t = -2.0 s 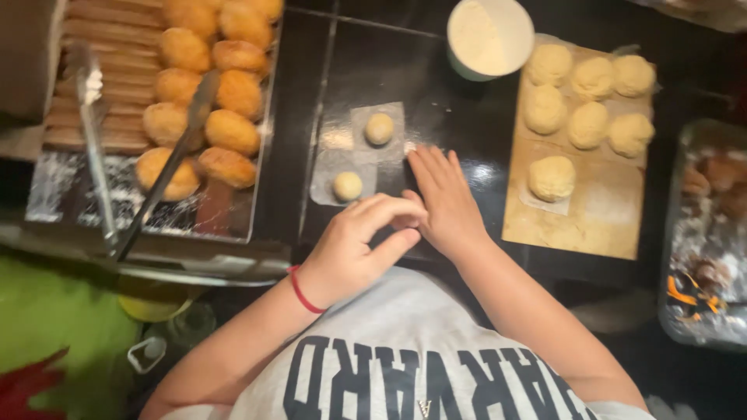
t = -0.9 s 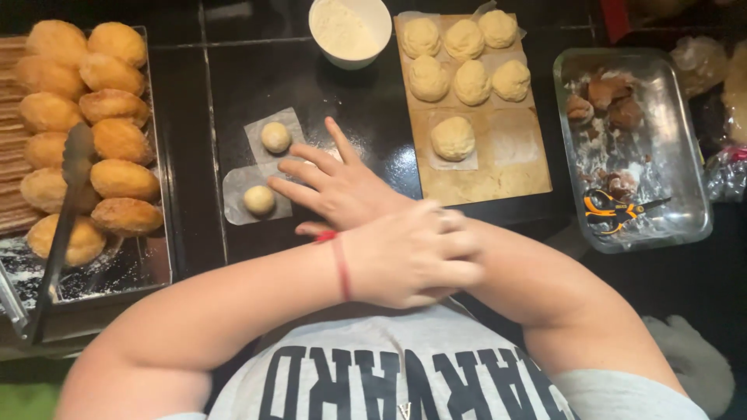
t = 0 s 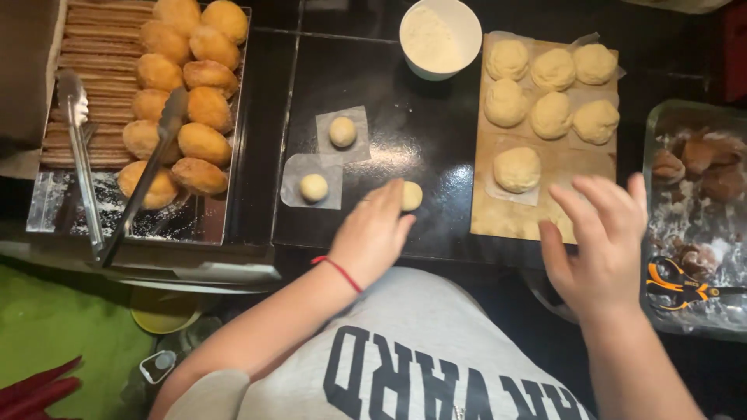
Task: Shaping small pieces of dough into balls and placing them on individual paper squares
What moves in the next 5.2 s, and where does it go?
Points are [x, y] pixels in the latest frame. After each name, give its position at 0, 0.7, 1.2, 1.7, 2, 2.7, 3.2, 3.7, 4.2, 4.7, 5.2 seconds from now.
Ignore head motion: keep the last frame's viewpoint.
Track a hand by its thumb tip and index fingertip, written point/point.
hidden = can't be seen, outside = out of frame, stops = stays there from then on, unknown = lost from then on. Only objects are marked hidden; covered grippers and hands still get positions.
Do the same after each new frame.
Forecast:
small pale dough ball: [407, 196] [419, 192] [427, 189] hidden hidden hidden hidden [410, 200] [415, 183] hidden hidden
left hand: [413, 218]/[403, 181] [421, 239]/[436, 208] [435, 193]/[434, 163] [443, 186]/[443, 146] [435, 243]/[448, 208] [445, 235]/[452, 204] [423, 236]/[429, 204] [418, 209]/[422, 175] [435, 188]/[425, 144] [476, 185]/[460, 130] [468, 221]/[466, 183]
right hand: [546, 217]/[553, 193] [607, 291]/[627, 272] [604, 285]/[625, 265] [607, 285]/[628, 264] [595, 281]/[611, 259] [590, 274]/[604, 253] [589, 277]/[605, 256] [590, 280]/[607, 259] [586, 281]/[603, 259] [584, 283]/[599, 262] [590, 283]/[604, 264]

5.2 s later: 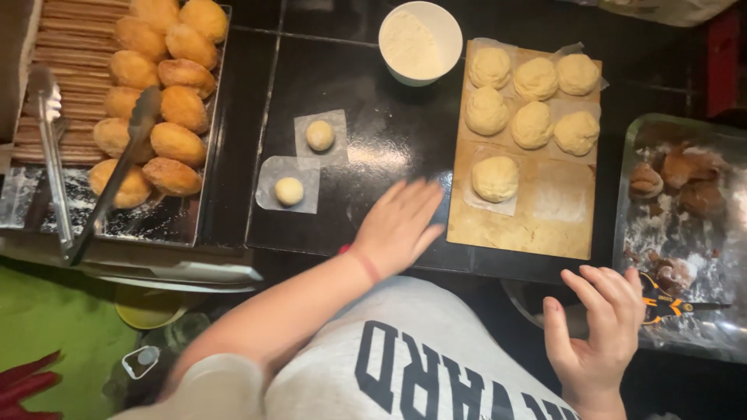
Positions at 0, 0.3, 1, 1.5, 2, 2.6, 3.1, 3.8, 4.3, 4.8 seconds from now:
left hand: [440, 227]/[440, 188] [399, 192]/[392, 146] [380, 216]/[380, 177] [417, 183]/[416, 133] [441, 197]/[440, 149] [445, 198]/[446, 149] [455, 231]/[463, 174] [401, 242]/[414, 196] [390, 231]/[403, 197] [406, 245]/[403, 195]
right hand: [554, 295]/[568, 278] [557, 293]/[573, 275] [564, 297]/[579, 279] [560, 295]/[574, 276] [561, 301]/[573, 283] [564, 318]/[580, 299] [557, 319]/[571, 303] [553, 309]/[567, 292] [561, 310]/[573, 295] [569, 313]/[582, 298]

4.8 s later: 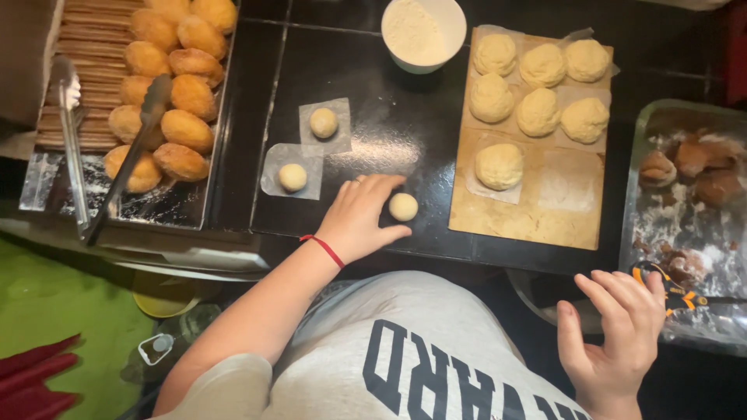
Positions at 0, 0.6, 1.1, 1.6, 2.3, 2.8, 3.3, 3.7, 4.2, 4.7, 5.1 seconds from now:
small pale dough ball: [403, 207] [564, 209] [491, 185] [564, 193] [574, 178] stops
lumpy pale dough piece: [498, 166] [498, 166] [498, 166] [498, 166] [498, 166] [487, 160] [537, 150] [477, 203] [396, 172] [388, 177] [388, 177]
left hand: [407, 232]/[404, 182] [555, 225]/[575, 197] [482, 175]/[502, 184] [567, 200]/[580, 187] [494, 157]/[512, 131] [470, 181]/[482, 139] [469, 181]/[479, 138] [456, 182]/[455, 166] [400, 194]/[403, 174] [473, 233]/[466, 186] [449, 238]/[443, 209]
right hand: [568, 299]/[581, 283] [637, 380]/[661, 369] [617, 344]/[636, 331] [603, 346]/[625, 332] [586, 322]/[600, 304] [477, 182]/[496, 140] [534, 164]/[558, 140] [473, 223]/[499, 193] [493, 198]/[487, 174] [492, 186]/[486, 160] [481, 201]/[466, 173]

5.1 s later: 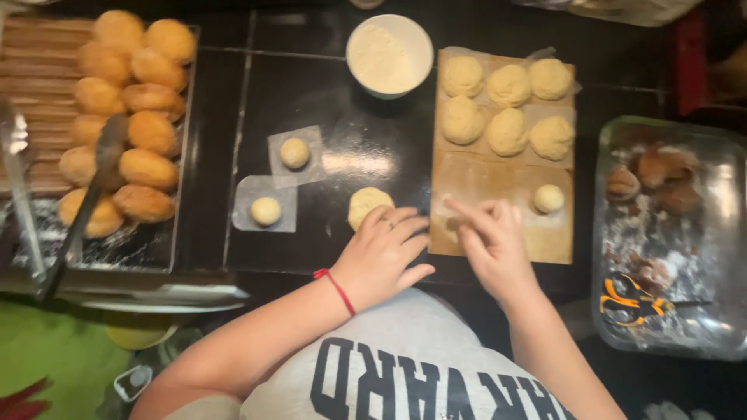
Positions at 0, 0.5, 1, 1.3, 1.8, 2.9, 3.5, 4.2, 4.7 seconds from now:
lumpy pale dough piece: [369, 207] [373, 209] [385, 199] [366, 222] [324, 258] [338, 262] [314, 280] [344, 276] [341, 266]
left hand: [434, 269]/[426, 240] [349, 255]/[347, 254] [334, 247]/[337, 240] [345, 247]/[344, 212] [329, 258]/[338, 226] [311, 273]/[330, 247] [315, 275]/[332, 253] [314, 276]/[339, 251] [347, 300]/[344, 246]
right hand: [463, 230]/[447, 203] [393, 239]/[373, 222] [395, 201]/[392, 194] [379, 240]/[379, 217] [317, 311]/[327, 268] [338, 295]/[349, 274] [302, 314]/[303, 293] [347, 298]/[349, 275] [344, 297]/[345, 278]

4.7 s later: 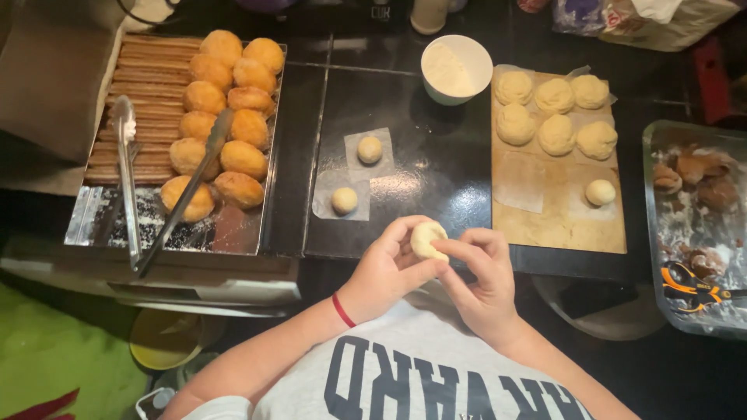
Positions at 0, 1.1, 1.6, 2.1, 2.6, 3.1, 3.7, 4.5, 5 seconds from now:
lumpy pale dough piece: [428, 240] [446, 262] [445, 268] [444, 258] [436, 252] [426, 244] [430, 216] [435, 184] hidden
small pale dough ball: [370, 149] [370, 149] [370, 149] [370, 149] [370, 149] [370, 149] [370, 149] [370, 150] [350, 138]
translucent paper square: [370, 153] [370, 153] [370, 153] [370, 153] [370, 153] [370, 153] [370, 153] [371, 156] [346, 126]
translucent paper square with rounded corner: [341, 196] [341, 196] [341, 196] [341, 196] [341, 196] [341, 196] [341, 196] [359, 213] [329, 193]
left hand: [444, 265]/[433, 220] [445, 244]/[461, 238] [445, 243]/[461, 238] [446, 235]/[459, 246] [435, 259]/[405, 175] [406, 252]/[392, 191] [355, 260]/[360, 233] [378, 173]/[368, 141] [346, 134]/[339, 93]
right hand: [441, 262]/[444, 243] [459, 274]/[459, 252] [460, 281]/[459, 251] [452, 272]/[443, 236] [452, 257]/[424, 255] [442, 242]/[423, 229] [414, 219]/[410, 192] [424, 187]/[433, 158] [382, 172]/[388, 141]

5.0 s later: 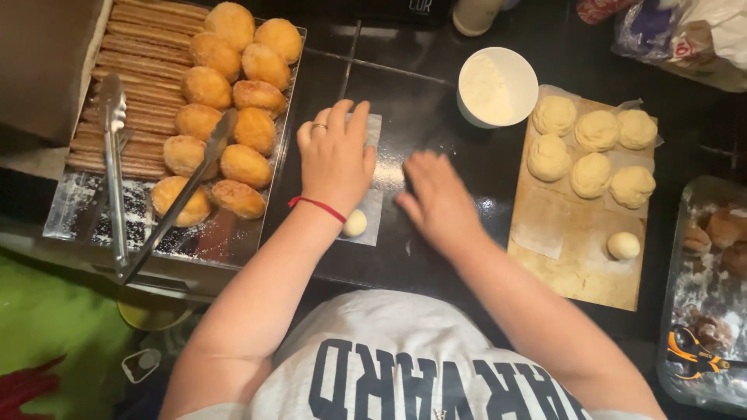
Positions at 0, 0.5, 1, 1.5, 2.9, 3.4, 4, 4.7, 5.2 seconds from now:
small pale dough ball: [371, 151] [353, 133] stops
left hand: [367, 150]/[366, 107] [388, 235]/[388, 200] [394, 264]/[400, 235] [393, 288]/[400, 262] [353, 309]/[337, 273] [362, 312]/[357, 281] [397, 276]/[400, 256] [503, 218]/[489, 158] [511, 262]/[515, 222]
right hand: [400, 194]/[412, 162] [392, 211]/[389, 183] [395, 248]/[386, 222] [393, 270]/[383, 238] [448, 240]/[438, 209] [442, 234]/[446, 201] [443, 259]/[471, 203] [585, 345]/[612, 323] [603, 356]/[628, 336]

